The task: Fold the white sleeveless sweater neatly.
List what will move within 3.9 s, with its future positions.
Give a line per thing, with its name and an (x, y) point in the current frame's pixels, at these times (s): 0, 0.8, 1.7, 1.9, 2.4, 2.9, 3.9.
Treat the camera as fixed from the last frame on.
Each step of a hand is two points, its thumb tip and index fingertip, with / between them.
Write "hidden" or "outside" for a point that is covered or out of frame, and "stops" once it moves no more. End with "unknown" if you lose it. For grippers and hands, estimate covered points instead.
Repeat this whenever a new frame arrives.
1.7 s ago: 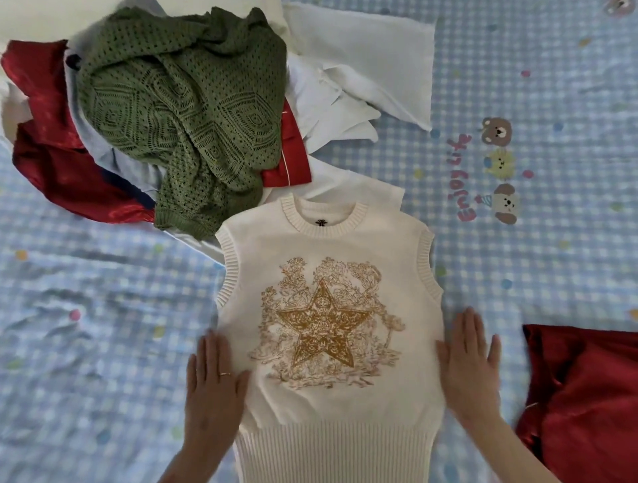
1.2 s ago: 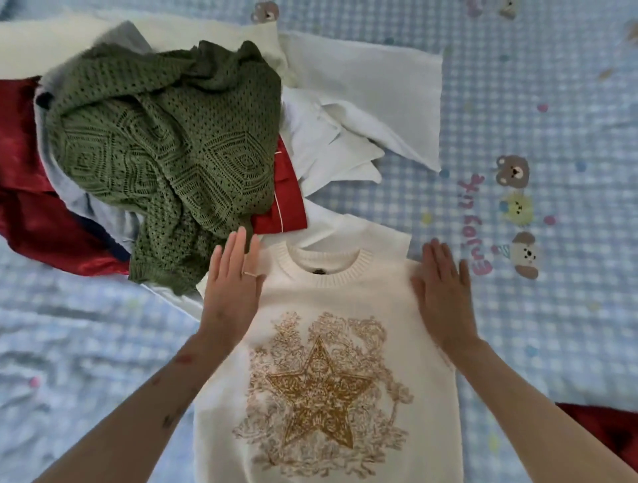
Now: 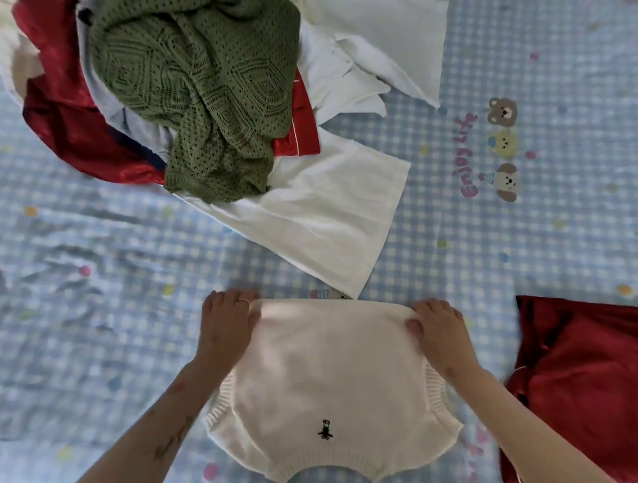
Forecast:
white sleeveless sweater: (331, 378) (339, 327) (396, 323) (394, 318) (403, 328) (505, 342) outside
left hand: (252, 314)/(250, 295) (274, 360)/(229, 339) (462, 427)/(454, 401) (427, 380)/(430, 350) (375, 366)/(357, 364) (433, 343)/(416, 332) (443, 328)/(436, 312)
right hand: (411, 321)/(411, 306) (292, 262)/(280, 242) (468, 272)/(443, 276) (436, 268)/(421, 243) (425, 272)/(424, 261) (573, 334)/(567, 325) (589, 359)/(581, 331)

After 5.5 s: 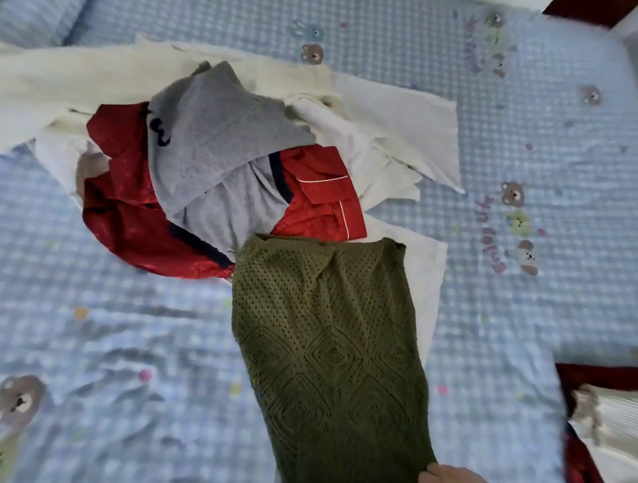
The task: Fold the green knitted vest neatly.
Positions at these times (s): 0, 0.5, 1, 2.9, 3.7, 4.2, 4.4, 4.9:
green knitted vest: hidden (335, 342) (355, 334) outside (371, 336) (368, 362) (377, 383) (382, 409)

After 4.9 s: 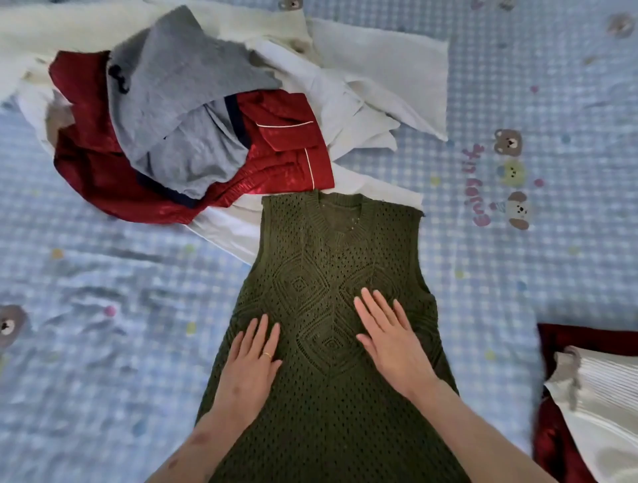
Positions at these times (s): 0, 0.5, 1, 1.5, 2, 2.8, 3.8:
green knitted vest: (329, 354) (332, 321) (334, 364) (332, 407) (314, 427) (391, 422) (435, 371)
left hand: (279, 349)/(274, 327) (286, 202)/(292, 181) (239, 383)/(252, 377) outside (204, 465)/(192, 450) outside (417, 415)/(394, 409)
right hand: (362, 330)/(361, 297) (400, 216)/(403, 199) (427, 356)/(418, 356) outside/(413, 482) (284, 343)/(262, 318) (449, 362)/(429, 361) (495, 375)/(492, 351)

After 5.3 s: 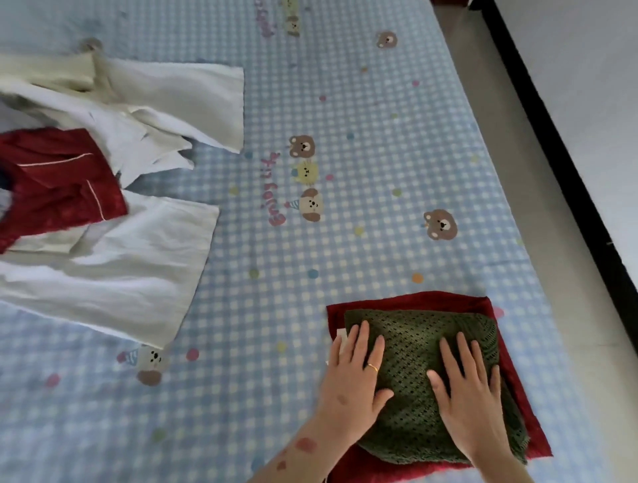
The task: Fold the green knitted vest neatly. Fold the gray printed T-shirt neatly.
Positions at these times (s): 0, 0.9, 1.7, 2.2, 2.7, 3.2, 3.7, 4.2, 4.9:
green knitted vest: (424, 383) hidden hidden (444, 387) stops
gray printed T-shirt: (15, 118) (15, 118) outside outside outside outside outside outside hidden
left hand: (390, 383)/(379, 333) outside outside outside outside unknown
right hand: (431, 371)/(445, 341) outside outside outside unknown

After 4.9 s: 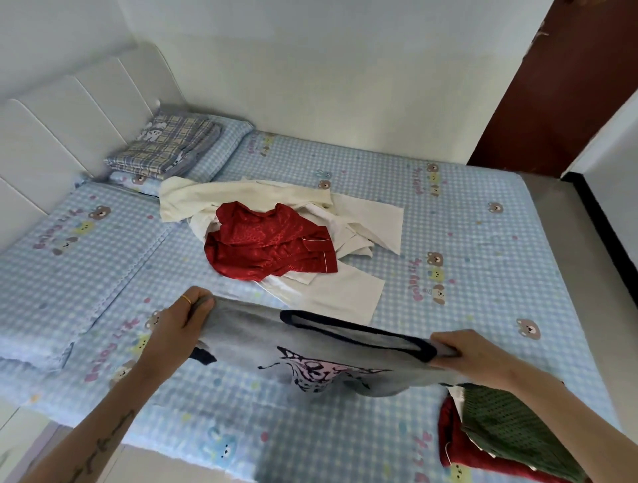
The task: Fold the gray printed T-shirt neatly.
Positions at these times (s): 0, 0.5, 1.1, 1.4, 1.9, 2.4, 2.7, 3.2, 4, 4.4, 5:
gray printed T-shirt: (324, 359) (326, 392) (309, 336) (311, 310) (312, 318) (313, 343) (315, 344) (318, 367) (319, 384) (319, 384) (319, 370)
left hand: (210, 302)/(216, 307) (160, 333)/(170, 337) (243, 291)/(240, 297) (261, 265)/(259, 268) (282, 313)/(285, 296) (253, 406)/(244, 400) (226, 412)/(223, 420) (212, 440)/(203, 439) (300, 311)/(297, 296) (270, 283)/(270, 273) (270, 285)/(271, 282)
right hand: (424, 358)/(446, 361) (450, 356)/(464, 380) (377, 294)/(379, 302) (364, 269)/(368, 275) (355, 296)/(360, 285) (369, 412)/(382, 398) (397, 415)/(399, 421) (406, 452)/(420, 449) (323, 317)/(323, 304) (375, 280)/(383, 272) (362, 281)/(362, 282)

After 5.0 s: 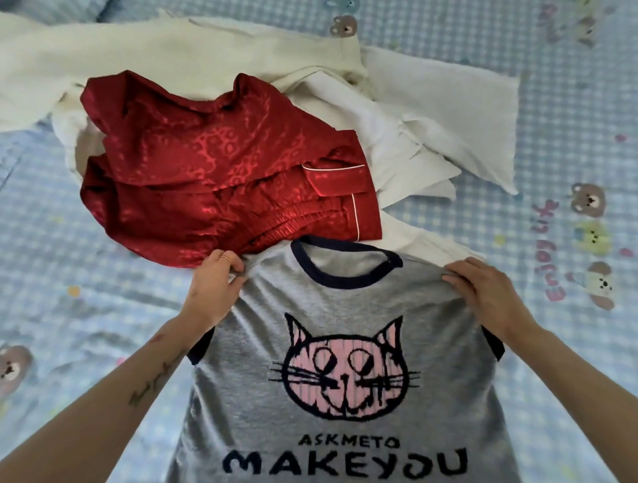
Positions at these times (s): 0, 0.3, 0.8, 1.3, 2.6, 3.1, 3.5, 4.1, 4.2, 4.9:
gray printed T-shirt: (344, 403) (346, 433) outside outside outside outside outside (280, 454) (281, 458) (377, 482)
left hand: (240, 277)/(241, 272) (199, 399)/(208, 386) outside outside (499, 457)/(500, 424) outside/(249, 473) outside (109, 477)/(104, 469) (109, 480)/(104, 474) outside
right hand: (446, 274)/(443, 272) (500, 400)/(486, 388) outside outside outside outside/(364, 438) (215, 412)/(207, 373) (178, 336)/(178, 332) (182, 334)/(180, 331) (455, 441)/(443, 440)

